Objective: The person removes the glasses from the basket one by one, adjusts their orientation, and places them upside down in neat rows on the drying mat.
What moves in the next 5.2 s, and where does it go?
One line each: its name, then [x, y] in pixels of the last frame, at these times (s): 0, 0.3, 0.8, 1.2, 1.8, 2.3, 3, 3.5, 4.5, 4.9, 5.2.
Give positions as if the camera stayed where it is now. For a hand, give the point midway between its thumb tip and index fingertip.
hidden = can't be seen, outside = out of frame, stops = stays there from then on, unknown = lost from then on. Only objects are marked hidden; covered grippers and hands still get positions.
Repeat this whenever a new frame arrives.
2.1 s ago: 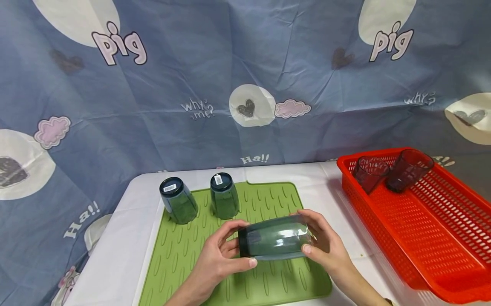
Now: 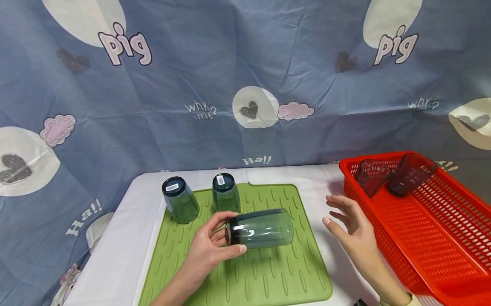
dark blue translucent glass: [260, 229] [259, 228] [259, 229] [256, 225] [259, 220] [265, 214] [268, 206] [270, 202] [274, 192] stops
left hand: [236, 231] [233, 227] [235, 229] [234, 225] [242, 218] [250, 210] [253, 197] [258, 193] [270, 180] [272, 179] [275, 179]

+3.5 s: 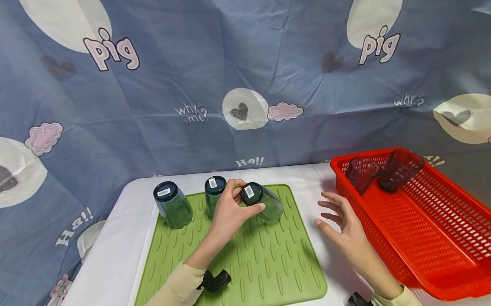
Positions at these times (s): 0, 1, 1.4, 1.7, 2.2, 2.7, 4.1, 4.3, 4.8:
dark blue translucent glass: [263, 203] [267, 193] [269, 192] [271, 192] stops
left hand: [251, 194] [263, 181] [265, 180] [268, 180] [270, 179] [272, 180] [270, 181] [269, 182] [265, 189]

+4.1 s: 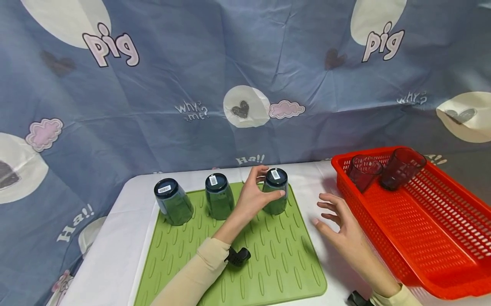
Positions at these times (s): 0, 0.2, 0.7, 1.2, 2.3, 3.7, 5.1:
left hand: [271, 180] [270, 181] [267, 187] [262, 193] [235, 220] [230, 231] [234, 235]
right hand: [311, 207] [311, 208] [309, 209] [310, 210] [309, 210] [306, 215] [357, 194]

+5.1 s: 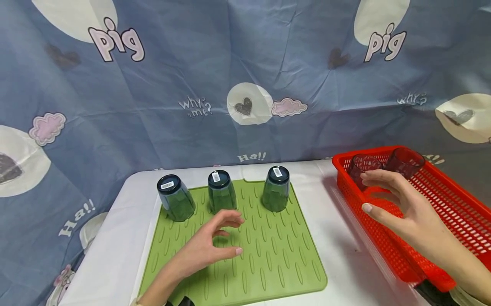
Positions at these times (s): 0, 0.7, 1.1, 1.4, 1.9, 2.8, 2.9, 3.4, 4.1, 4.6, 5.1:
left hand: [237, 231] [238, 232] [239, 233] [240, 234] [242, 236] stops
right hand: [359, 191] [383, 169] [396, 160] [403, 157] [407, 152] [408, 150] [407, 151] [405, 153] [401, 156] stops

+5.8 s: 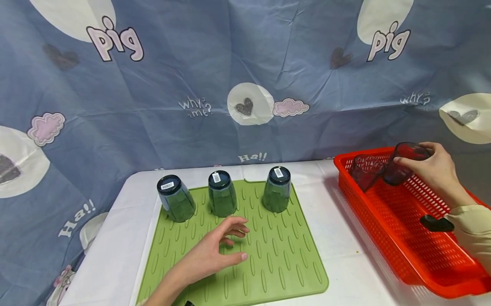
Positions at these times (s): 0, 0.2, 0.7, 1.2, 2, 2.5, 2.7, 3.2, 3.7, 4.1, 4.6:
dark blue translucent glass: [406, 164] [408, 163] [411, 159] [412, 157] [421, 149] [426, 147] [427, 146] [427, 145] [424, 145] stops
right hand: [403, 152] [406, 151] [412, 147] [415, 145] [420, 138] [431, 136] [435, 136] [440, 137] stops

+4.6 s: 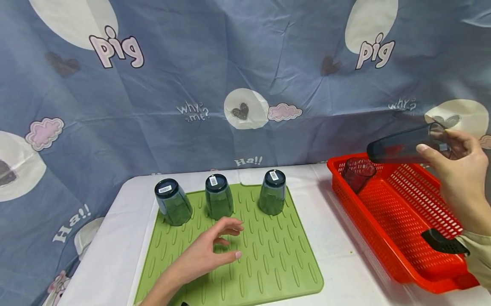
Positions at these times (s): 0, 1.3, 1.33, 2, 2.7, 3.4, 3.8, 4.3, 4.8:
dark blue translucent glass: [407, 145] [379, 156] [378, 157] [358, 168] [345, 179] [333, 185] [325, 189] [316, 194] [304, 203]
left hand: [238, 239] [235, 234] [235, 234] [234, 232] [234, 231] [233, 227] [236, 224] [239, 223] [244, 226]
right hand: [425, 140] [403, 151] [402, 152] [384, 163] [370, 174] [356, 179] [348, 181] [336, 187] [321, 194]

